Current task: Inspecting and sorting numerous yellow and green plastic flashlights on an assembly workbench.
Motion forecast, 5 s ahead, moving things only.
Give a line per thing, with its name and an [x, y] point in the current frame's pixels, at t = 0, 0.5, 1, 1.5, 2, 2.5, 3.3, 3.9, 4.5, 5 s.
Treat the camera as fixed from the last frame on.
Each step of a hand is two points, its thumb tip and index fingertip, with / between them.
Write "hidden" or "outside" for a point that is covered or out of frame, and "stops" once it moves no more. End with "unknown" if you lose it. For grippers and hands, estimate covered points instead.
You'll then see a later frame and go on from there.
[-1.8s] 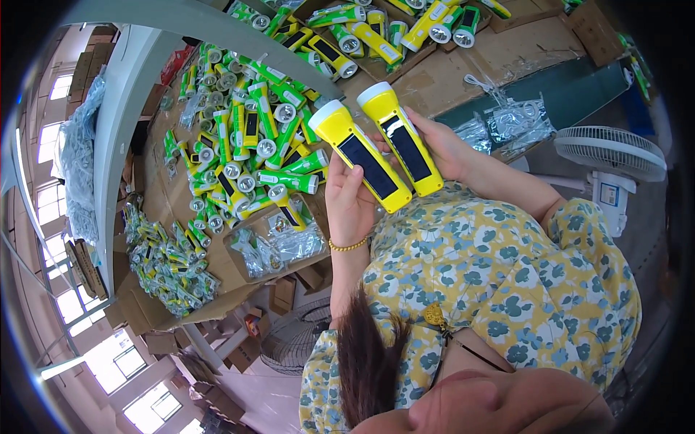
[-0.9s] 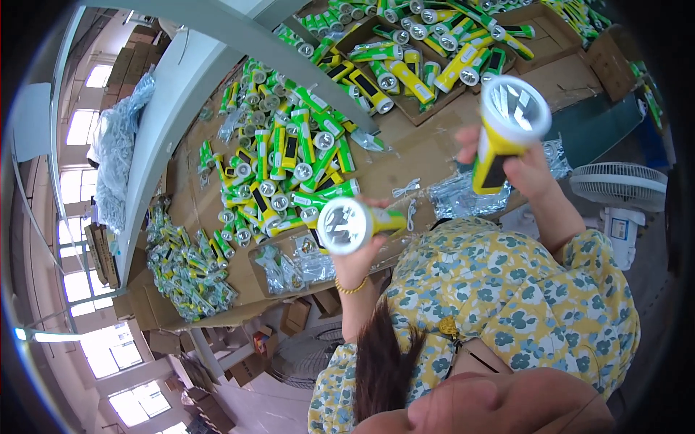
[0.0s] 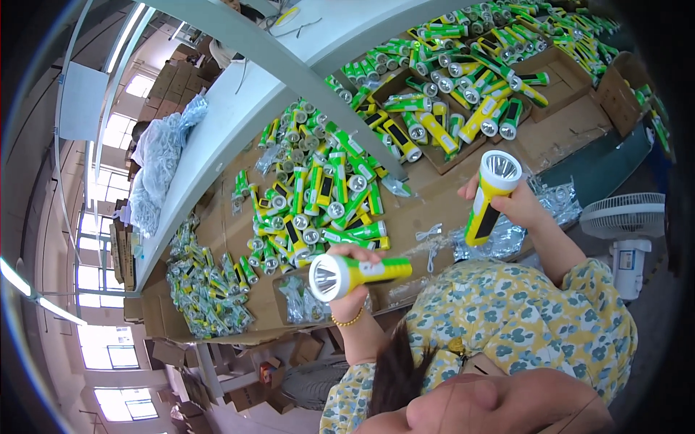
yellow and green flashlight: [361, 273] [373, 244] [421, 243] hidden hidden hidden hidden hidden hidden hidden
yellow and green flashlight: [490, 199] [469, 206] [445, 238] stops
left hand: [366, 296]/[344, 249] [399, 250]/[357, 220] [428, 252]/[433, 216] [438, 256]/[440, 217] [443, 257]/[446, 217] [442, 257]/[446, 219] unknown
right hand: [490, 203]/[477, 179] [462, 233]/[447, 199] [450, 261]/[436, 231] [451, 260]/[436, 235] stops

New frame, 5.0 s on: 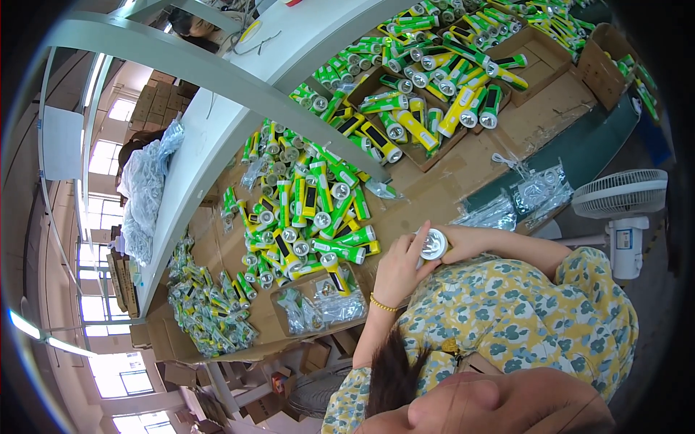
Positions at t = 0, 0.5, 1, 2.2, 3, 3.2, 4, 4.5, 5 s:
yellow and green flashlight: hidden hidden hidden hidden hidden [426, 240] [398, 236] [381, 234] [363, 241]
yellow and green flashlight: [433, 244] [433, 244] [433, 244] [431, 245] [424, 246] [413, 245] [396, 235] [373, 228] [356, 233]
right hand: [442, 262]/[420, 241] [442, 262]/[421, 243] [441, 261]/[420, 243] [437, 263]/[418, 243] [437, 249]/[410, 216] [427, 193]/[402, 147] [461, 207]/[455, 179] [478, 231]/[478, 206] [480, 232]/[478, 210]

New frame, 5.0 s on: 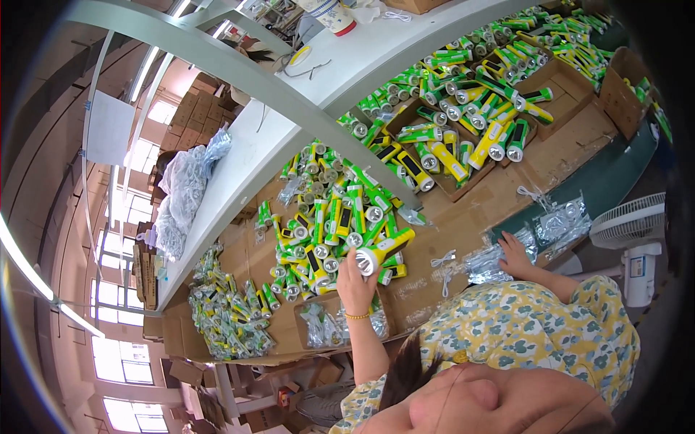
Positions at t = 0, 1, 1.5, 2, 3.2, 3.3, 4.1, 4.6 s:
yellow and green flashlight: [391, 259] [351, 268] [319, 280] [294, 280] stops
yellow and green flashlight: [386, 250] [334, 262] [302, 279] [283, 283] stops
left hand: [378, 268]/[351, 250] [329, 284]/[305, 284] [303, 300]/[293, 304] [285, 298]/[296, 297] [315, 303]/[311, 305] [317, 304]/[312, 307] [328, 303]/[322, 304] [335, 302]/[328, 303]

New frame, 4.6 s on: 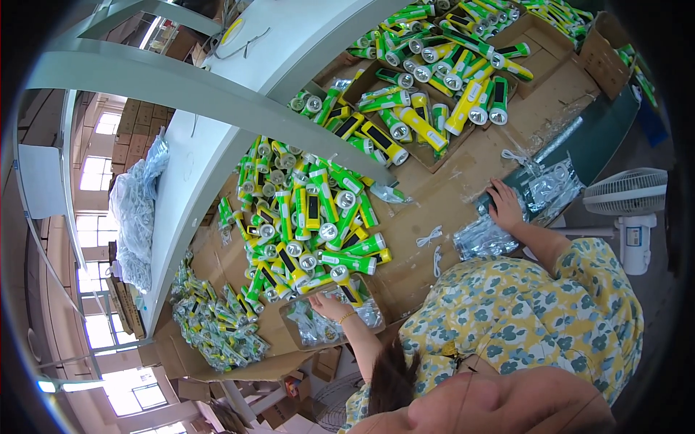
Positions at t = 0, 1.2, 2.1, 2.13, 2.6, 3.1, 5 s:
left hand: [317, 294]/[310, 295] [326, 291]/[317, 291] [329, 288]/[320, 287] [330, 287]/[320, 287] [330, 283]/[319, 282] [396, 245]/[385, 230] [428, 258]/[412, 242]

